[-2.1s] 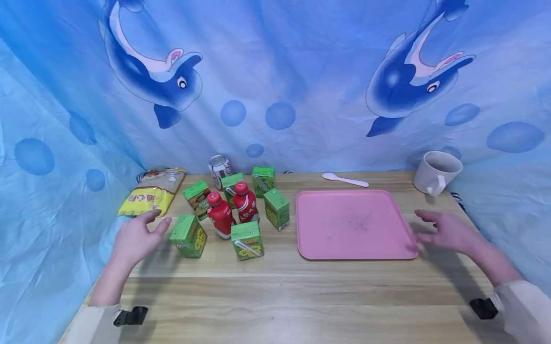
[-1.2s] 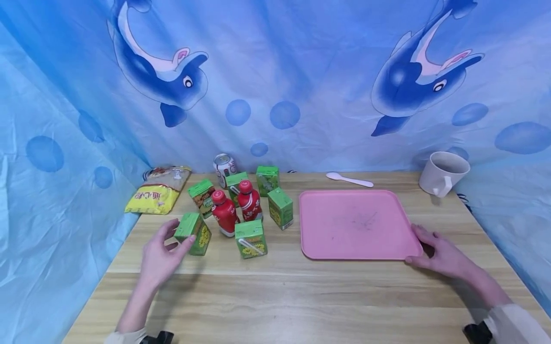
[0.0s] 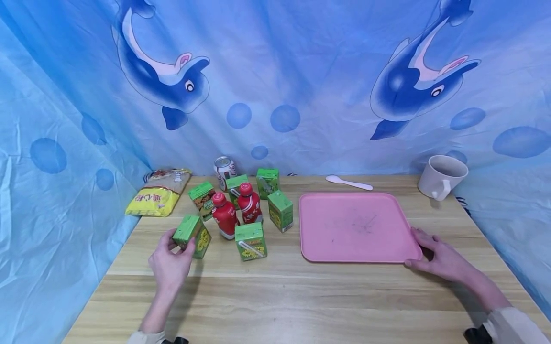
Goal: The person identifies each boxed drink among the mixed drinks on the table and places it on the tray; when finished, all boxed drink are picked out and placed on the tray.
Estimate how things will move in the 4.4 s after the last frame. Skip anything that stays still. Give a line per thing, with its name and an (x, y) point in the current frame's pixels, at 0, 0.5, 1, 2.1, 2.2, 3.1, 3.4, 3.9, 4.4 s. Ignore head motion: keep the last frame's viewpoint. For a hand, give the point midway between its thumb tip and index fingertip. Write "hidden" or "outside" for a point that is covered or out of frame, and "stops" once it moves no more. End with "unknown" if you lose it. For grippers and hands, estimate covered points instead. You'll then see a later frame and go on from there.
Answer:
green juice box with yellow flowers: (194, 236) (187, 236) (173, 222) (193, 184) (194, 182) (247, 167) (266, 167) (291, 172) (312, 177)
left hand: (177, 237) (169, 235) (152, 221) (172, 179) (174, 175) (231, 158) (252, 158) (280, 161) (303, 165)

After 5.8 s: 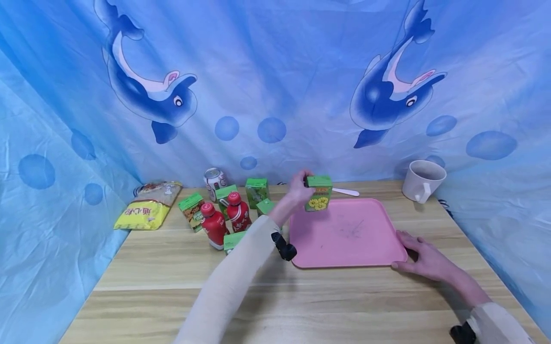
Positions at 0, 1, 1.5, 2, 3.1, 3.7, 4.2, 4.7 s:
left hand: (311, 186) (314, 192) (310, 192) (308, 192) (269, 185) (168, 185) (174, 206) (178, 211)

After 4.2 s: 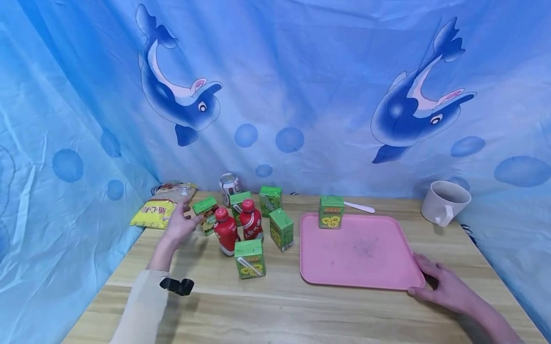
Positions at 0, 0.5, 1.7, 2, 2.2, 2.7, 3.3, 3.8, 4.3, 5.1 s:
green drink box with brown picture: (208, 215) (208, 215) (205, 211) (203, 201) (203, 195) (210, 176) (241, 155) (284, 153) (329, 159) (369, 174)
left hand: (189, 208) (192, 213) (188, 208) (185, 198) (184, 189) (189, 167) (222, 144) (267, 140) (315, 147) (358, 163)

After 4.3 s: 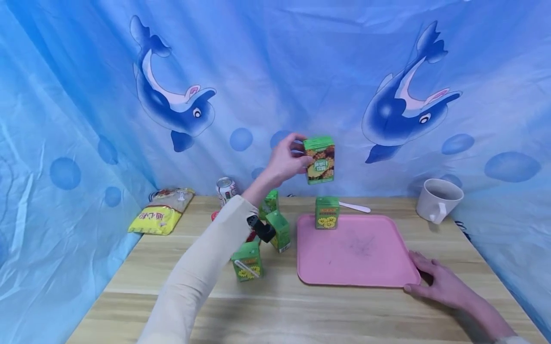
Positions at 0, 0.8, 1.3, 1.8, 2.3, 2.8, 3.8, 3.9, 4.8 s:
green drink box with brown picture: (320, 160) (360, 173) (366, 183) (370, 193) (376, 203) (377, 211) stops
left hand: (307, 149) (349, 162) (356, 173) (361, 183) (365, 195) (367, 203) (364, 206) stops

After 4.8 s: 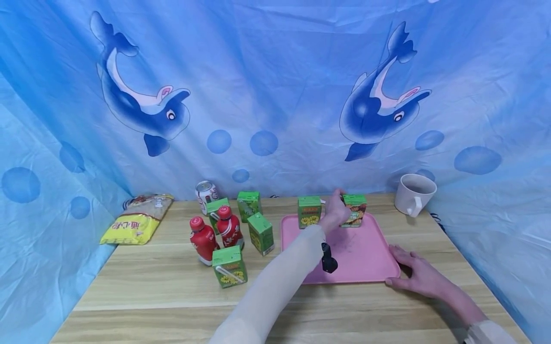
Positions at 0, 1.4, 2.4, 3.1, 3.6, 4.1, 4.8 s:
left hand: (343, 204) (333, 178) (223, 235) (208, 253) (209, 263) (212, 265) (213, 265)

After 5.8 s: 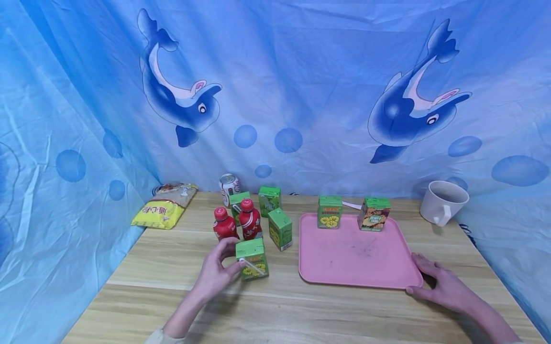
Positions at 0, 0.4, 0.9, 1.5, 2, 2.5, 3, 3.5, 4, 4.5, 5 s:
green juice box with flowers and straw: (252, 259) (261, 259) (279, 256) (308, 251) (327, 241) (335, 235) (334, 232) stops
left hand: (238, 256) (247, 254) (265, 251) (296, 244) (317, 233) (324, 227) (323, 223) (322, 222) stops

